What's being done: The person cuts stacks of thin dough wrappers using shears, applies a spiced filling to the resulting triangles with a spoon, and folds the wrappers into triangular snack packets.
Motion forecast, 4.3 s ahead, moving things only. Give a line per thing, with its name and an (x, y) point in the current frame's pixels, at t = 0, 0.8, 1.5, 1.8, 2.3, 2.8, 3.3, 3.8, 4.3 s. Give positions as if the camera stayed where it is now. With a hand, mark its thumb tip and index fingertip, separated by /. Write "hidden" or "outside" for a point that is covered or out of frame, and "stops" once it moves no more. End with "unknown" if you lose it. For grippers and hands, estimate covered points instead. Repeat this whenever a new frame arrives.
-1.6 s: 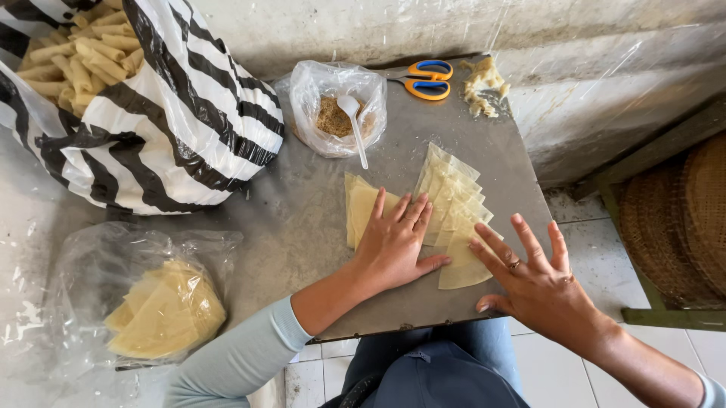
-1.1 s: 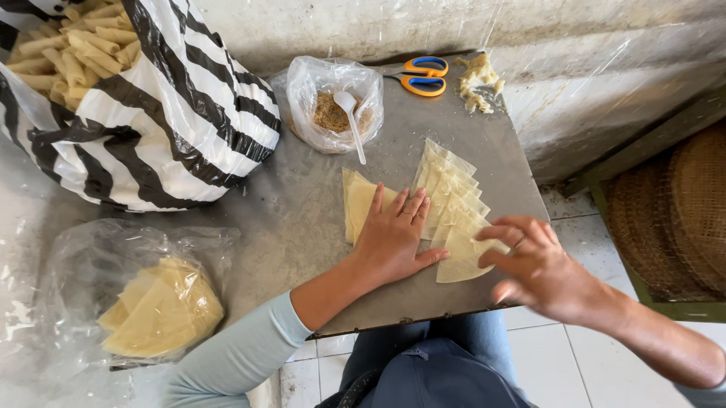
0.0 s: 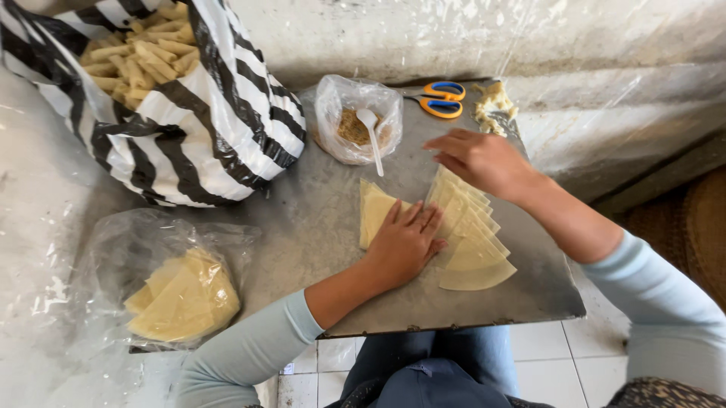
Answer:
white plastic spoon: (372, 138) (392, 117) (396, 122) (388, 121) (399, 112) (390, 127) (391, 119) (414, 129) (522, 223)
left hand: (443, 246)/(437, 211) (397, 223)/(383, 223) (318, 107)/(316, 107) (324, 98)/(321, 97) (363, 133)/(355, 126) (366, 162)/(364, 153) (356, 149)/(354, 129) (341, 117)/(346, 103) (434, 173)/(437, 169)
right hand: (440, 160)/(427, 146) (402, 120)/(399, 112) (402, 128)/(400, 124) (402, 127)/(401, 125) (427, 94)/(417, 104) (416, 110)/(404, 119) (424, 101)/(411, 109) (461, 114)/(445, 120) (585, 209)/(558, 213)

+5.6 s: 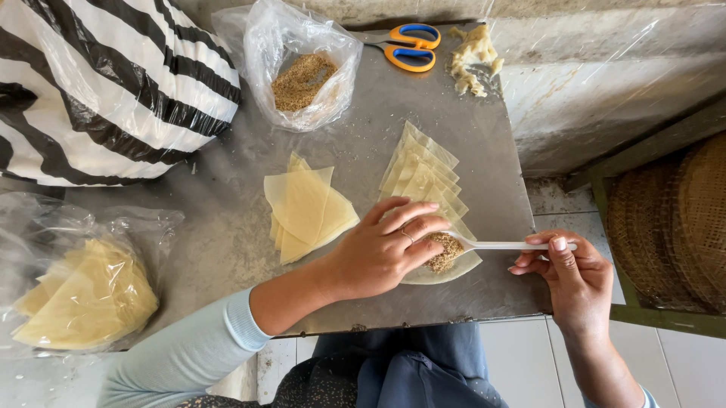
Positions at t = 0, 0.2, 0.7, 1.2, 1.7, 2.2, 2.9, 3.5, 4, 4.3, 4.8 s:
white plastic spoon: (499, 245) (500, 244) (496, 241) (496, 242) (498, 232) (492, 232) (495, 225) (497, 211) (490, 201) stops
triangular dough wrapper: (442, 262) (442, 262) (442, 262) (444, 261) (422, 281) (363, 307) (358, 308) (352, 310) stops
triangular dough wrapper: (426, 240) (426, 240) (426, 240) (426, 240) (426, 240) (426, 240) (435, 236) (436, 274) (427, 281) stops
left hand: (432, 256)/(436, 248) (430, 258)/(433, 250) (406, 287)/(404, 272) (401, 271)/(404, 260) (379, 304)/(379, 291) (314, 303)/(298, 305) (425, 322)/(414, 261) (422, 354)/(420, 297) (403, 243)/(402, 221) (399, 247)/(393, 232) (398, 185)/(389, 175)
right hand: (562, 241)/(537, 242) (563, 240)/(535, 241) (569, 237)/(540, 238) (569, 237)/(542, 238) (570, 236)/(544, 233) (560, 240)/(541, 233) (562, 234)/(540, 228) (568, 216)/(544, 211) (556, 203)/(533, 198) stops

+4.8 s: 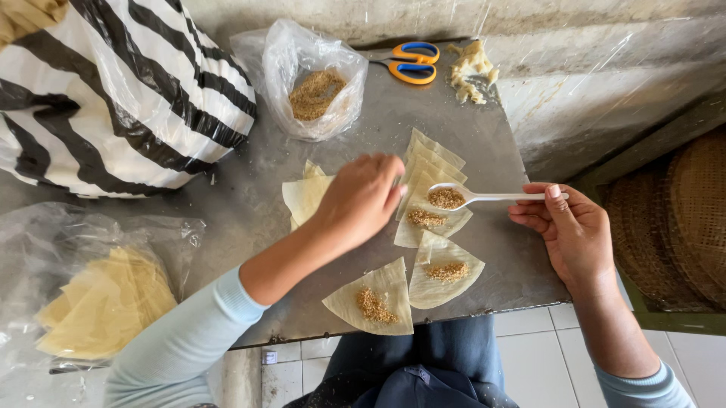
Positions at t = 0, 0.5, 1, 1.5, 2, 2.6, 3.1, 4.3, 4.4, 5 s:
white plastic spoon: (492, 197) (494, 195) (491, 193) (492, 194) (488, 196) (488, 200) (480, 187) (477, 188) (478, 186) (476, 181)
small loose stack of dough wrappers: (304, 197) (304, 197) (304, 197) (327, 216) (214, 198) stops
triangular dough wrapper: (429, 220) (429, 220) (429, 220) (429, 220) (429, 220) (401, 223) (276, 241) stops
triangular dough wrapper: (429, 185) (429, 185) (429, 185) (429, 185) (429, 185) (429, 185) (429, 185) (429, 185) (429, 185) (394, 219)
left hand: (403, 186)/(393, 177) (412, 163)/(396, 145) (400, 218)/(397, 178) (321, 204)/(313, 172) (305, 181)/(307, 152) (359, 224)/(361, 228) (254, 202)/(259, 208) (397, 254)/(395, 218) (395, 253)/(393, 221) (381, 253)/(355, 243)
right hand: (555, 188)/(529, 188) (553, 184)/(525, 185) (554, 183)/(527, 183) (550, 184)/(525, 185) (550, 185)/(525, 186) (553, 185)/(528, 186) (545, 189)/(522, 183) (541, 189)/(520, 183) (544, 186)/(522, 180) (539, 193)/(523, 182)

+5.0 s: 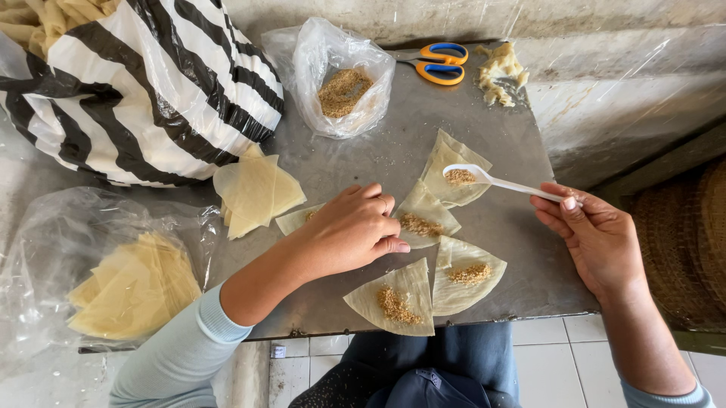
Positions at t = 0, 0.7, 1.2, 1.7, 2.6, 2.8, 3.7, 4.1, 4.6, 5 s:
white plastic spoon: (506, 185) (498, 176) (383, 91) (370, 87) stops
left hand: (406, 256)/(380, 244) (378, 249)/(358, 233) (364, 293)/(340, 272) (370, 292)/(350, 284) (391, 341)/(374, 308) (385, 340)/(384, 315) (386, 316)/(376, 310) (389, 321)/(379, 308) (395, 292)/(380, 291) (398, 295)/(382, 293)
right hand: (570, 199)/(552, 188) (565, 176)/(541, 173) (425, 70)/(420, 59) (456, 314)/(463, 298) (418, 332)/(423, 319) (403, 353)/(413, 317) (404, 318)/(415, 299) (411, 328)/(422, 310) (420, 302)/(424, 297) (422, 295)/(427, 286)

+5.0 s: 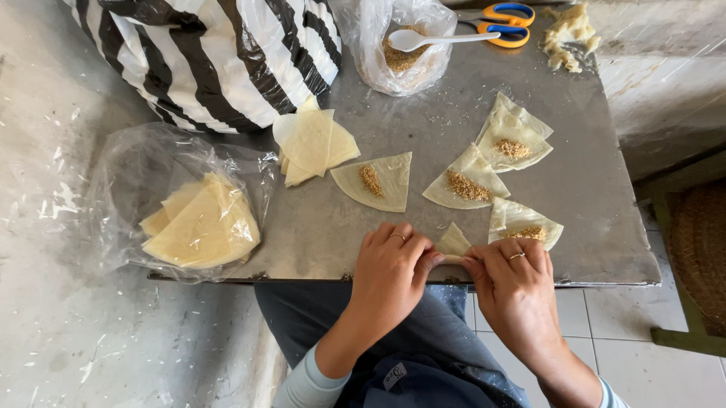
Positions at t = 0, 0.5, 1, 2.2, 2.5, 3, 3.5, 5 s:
triangular dough wrapper: (523, 228) (523, 228) (523, 228) (523, 228) (523, 228) (522, 230) (539, 232) (544, 228)
left hand: (444, 256)/(427, 251) (446, 257)/(435, 248) (436, 236)/(428, 221) (448, 253)/(434, 225) (481, 281)/(468, 252) (503, 272)/(496, 267) (500, 282)/(493, 260) (497, 258)/(484, 253)
right hand: (468, 259)/(475, 250) (472, 266)/(473, 247) (490, 263)/(465, 234) outside (530, 151)/(537, 143) (546, 231)/(558, 220) (568, 231)/(579, 216) (592, 248)/(595, 237)

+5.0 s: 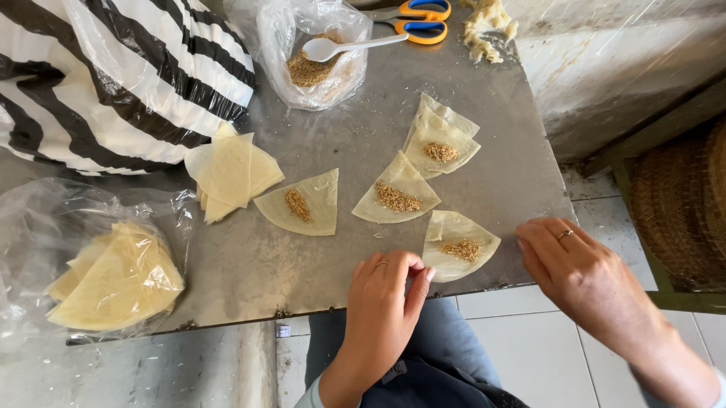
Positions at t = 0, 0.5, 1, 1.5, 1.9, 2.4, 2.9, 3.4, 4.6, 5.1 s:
triangular dough wrapper: (458, 246) (456, 247) (442, 240) (447, 235) (444, 236) (439, 239) (444, 247) (446, 261) hidden hidden
left hand: (431, 272)/(417, 269) (456, 291)/(439, 265) (435, 266)/(435, 263) (448, 265)/(436, 248) (440, 250)/(424, 247) (433, 247)/(425, 248) (445, 266)/(436, 255) (440, 261)/(423, 248) unknown
right hand: (523, 246)/(525, 235) (482, 253)/(501, 237) (462, 271)/(464, 245) (467, 249)/(466, 238) (455, 246)/(470, 233) (466, 248)/(464, 242) (467, 261)/(466, 246) (491, 259)/(461, 252) (468, 165)/(461, 136) (433, 204)/(448, 194)

